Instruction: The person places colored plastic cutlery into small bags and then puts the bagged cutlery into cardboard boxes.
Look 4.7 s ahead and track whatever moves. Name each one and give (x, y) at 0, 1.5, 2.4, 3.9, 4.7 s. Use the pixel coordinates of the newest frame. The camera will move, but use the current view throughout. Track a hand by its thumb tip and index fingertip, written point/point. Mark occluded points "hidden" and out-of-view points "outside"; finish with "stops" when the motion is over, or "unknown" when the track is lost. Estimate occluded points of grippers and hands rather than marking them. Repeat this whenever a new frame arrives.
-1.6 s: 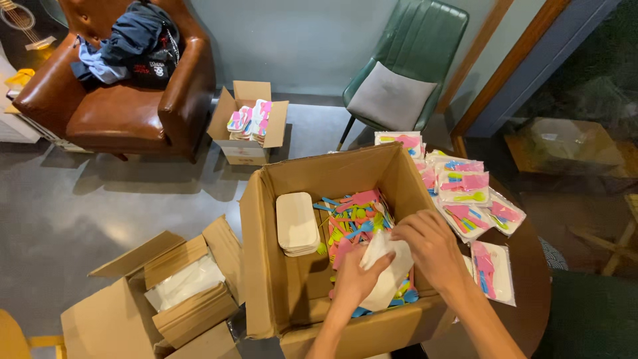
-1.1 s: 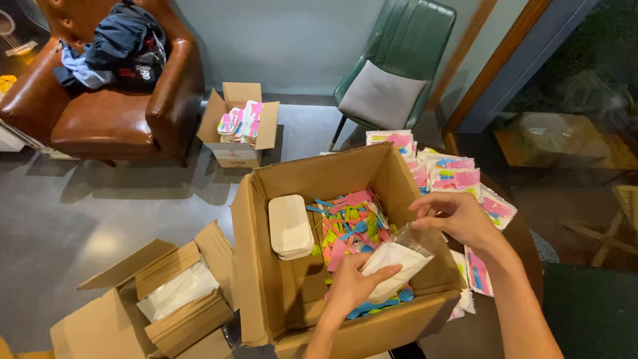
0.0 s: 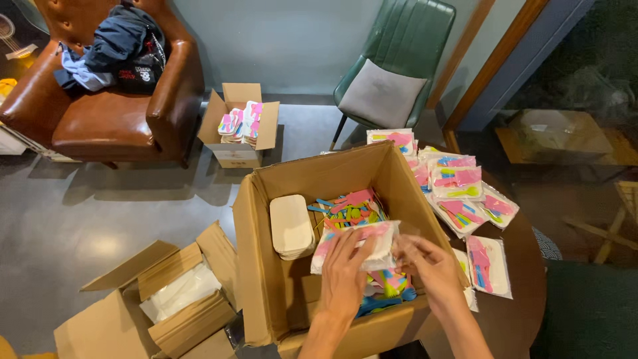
clear plastic bag with white backing: (356, 248) (342, 229) (337, 229) (318, 226) (335, 170)
white rectangular paper plates: (354, 249) (342, 231) (337, 231) (343, 242) (366, 228)
bunch of pink, blue and green plastic cutlery: (351, 239) (337, 221) (335, 223) (349, 239) (377, 226)
left hand: (357, 270)/(374, 238) (296, 224)/(312, 224) (294, 218)/(313, 221) (274, 210)/(284, 241) (297, 153)/(313, 171)
right hand: (403, 243)/(396, 240) (404, 254)/(389, 248) (371, 244)/(372, 236) (373, 258)/(380, 243) (377, 256)/(379, 251)

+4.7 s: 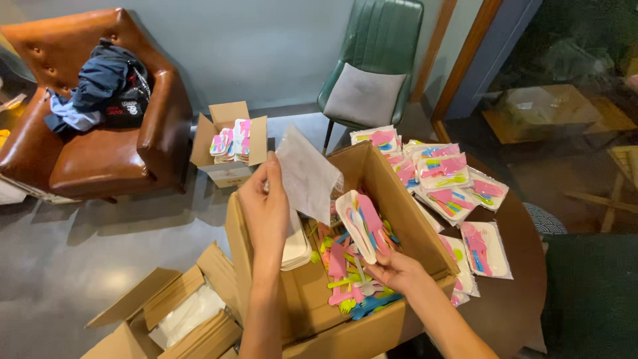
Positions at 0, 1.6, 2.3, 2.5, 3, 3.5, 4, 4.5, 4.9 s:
clear plastic bag with white backing: (307, 176) hidden (298, 262) (337, 267) (357, 280) (363, 288) (363, 288) (361, 299) (356, 285)
white rectangular paper plates: (359, 227) (279, 236) (276, 231) stops
right hand: (373, 254)/(376, 248) (292, 271)/(295, 227) (331, 247)/(328, 192) (370, 245)/(370, 243) (372, 233)/(370, 233) (377, 240)/(380, 243) (387, 242)/(385, 234) (394, 245)/(394, 241) (393, 248)/(391, 244)

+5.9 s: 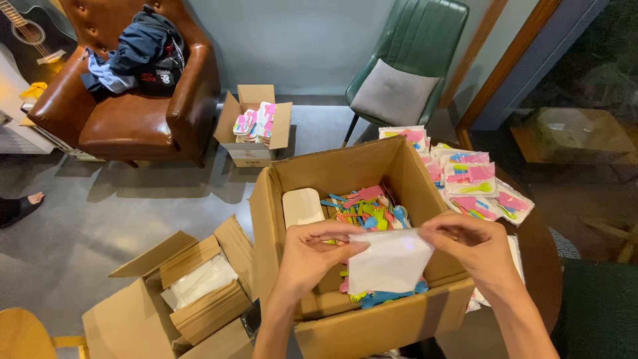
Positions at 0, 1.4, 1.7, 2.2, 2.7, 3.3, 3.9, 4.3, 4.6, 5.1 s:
clear plastic bag with white backing: (389, 260) (394, 257) (388, 258) (393, 263) (390, 264) (362, 260) (209, 291) (210, 282) (195, 283) (204, 290)
left hand: (366, 245)/(362, 231) (341, 234)/(360, 227) (391, 246)/(389, 210) (376, 256)/(376, 238) (370, 265)/(367, 256) (325, 261)/(330, 263) (182, 319)/(176, 318) (192, 303)/(188, 306) (220, 281)/(215, 278) (218, 285)/(211, 287)
right hand: (424, 236)/(425, 230) (450, 234)/(432, 235) (433, 243)/(413, 243) (444, 243)/(430, 244) (418, 250)/(419, 225) (396, 244)/(387, 220) unknown

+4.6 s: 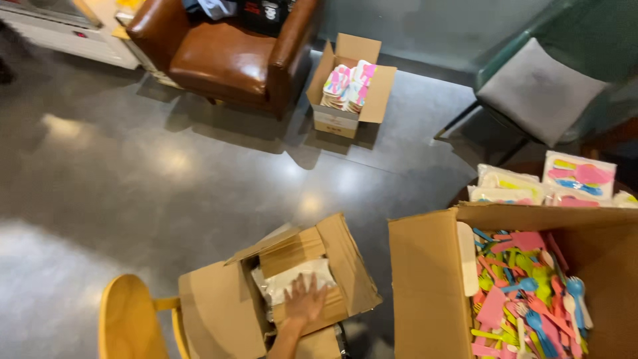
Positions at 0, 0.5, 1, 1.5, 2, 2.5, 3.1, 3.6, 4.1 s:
clear plastic bag with white backing: hidden hidden outside (603, 358) outside outside outside outside outside
bunch of pink and green plastic cutlery: hidden hidden hidden (597, 353) outside hidden hidden hidden hidden
large open cardboard box of cutlery and plates: (523, 294) (523, 294) (552, 316) (461, 291) (529, 305) (548, 326) stops
left hand: (327, 285)/(314, 273) (315, 280)/(301, 274) (474, 277)/(464, 252) (497, 341)/(469, 303) (570, 332)/(548, 317) outside (562, 322)/(598, 351) (560, 324)/(571, 327) (569, 330)/(571, 322)

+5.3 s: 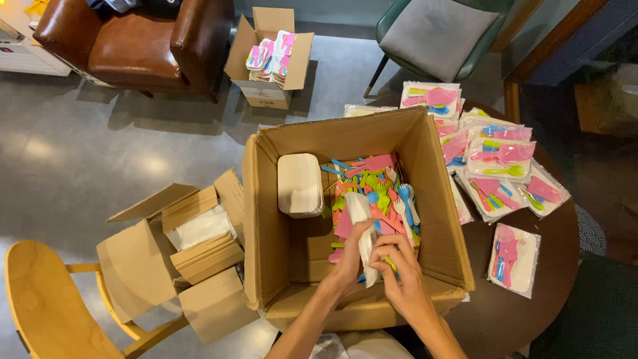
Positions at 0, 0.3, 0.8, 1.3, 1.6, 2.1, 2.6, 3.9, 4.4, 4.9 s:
clear plastic bag with white backing: (363, 236) (359, 236) (356, 234) (358, 237) (358, 236) (354, 234) stops
white rectangular paper plates: (364, 237) (360, 237) (357, 236) (359, 238) (359, 237) (357, 237) (348, 235) (354, 236) (346, 234) (349, 231)
left hand: (371, 222)/(381, 225) (363, 218)/(375, 236) (361, 218)/(372, 228) (364, 219)/(374, 236) (364, 218)/(370, 237) (348, 215)/(365, 222) (327, 215)/(357, 222) (338, 210)/(369, 214) (325, 208)/(351, 212) (320, 198)/(347, 204)
right hand: (377, 258)/(372, 265) (383, 257)/(376, 265) (383, 255)/(378, 261) (371, 262)/(367, 264) (373, 259)/(370, 265) (396, 251)/(388, 258) (399, 259)/(391, 263) (387, 269)/(376, 268) (384, 299)/(376, 280) (393, 272)/(385, 258)

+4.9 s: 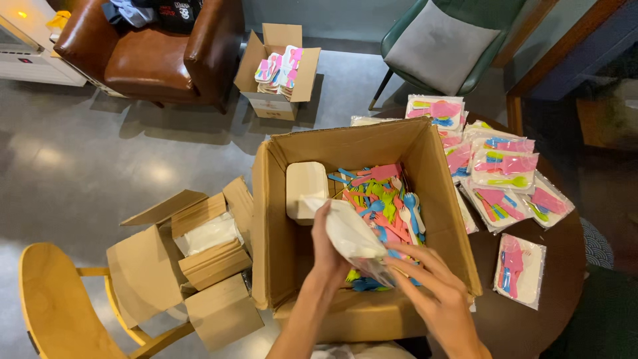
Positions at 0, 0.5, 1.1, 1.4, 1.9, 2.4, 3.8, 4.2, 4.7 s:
clear plastic bag with white backing: (354, 236) (378, 222) (362, 233) (342, 225) (312, 205) (296, 197) (182, 257) (184, 254) (188, 251)
white rectangular paper plates: (354, 234) (377, 223) (367, 238) (369, 238) (368, 235) (391, 219) (306, 187) (306, 191) (308, 192)
bunch of pink and green plastic cutlery: hidden (369, 226) (359, 241) (361, 241) (361, 237) (399, 216) (387, 215) stops
left hand: (326, 203)/(352, 210) (324, 202)/(328, 198) (313, 210)/(326, 230) (289, 201)/(302, 221) (261, 186)/(281, 197) (234, 181)/(243, 210) (95, 274)/(124, 278) (99, 271)/(124, 279) (104, 266)/(130, 269)
right hand: (396, 274)/(389, 260) (401, 250)/(404, 238) (390, 255)/(389, 256) (391, 253)/(383, 255) (389, 247)/(387, 246) (394, 241)/(390, 240) (308, 207)/(315, 206) (312, 207)/(329, 201) (336, 195)/(343, 188)

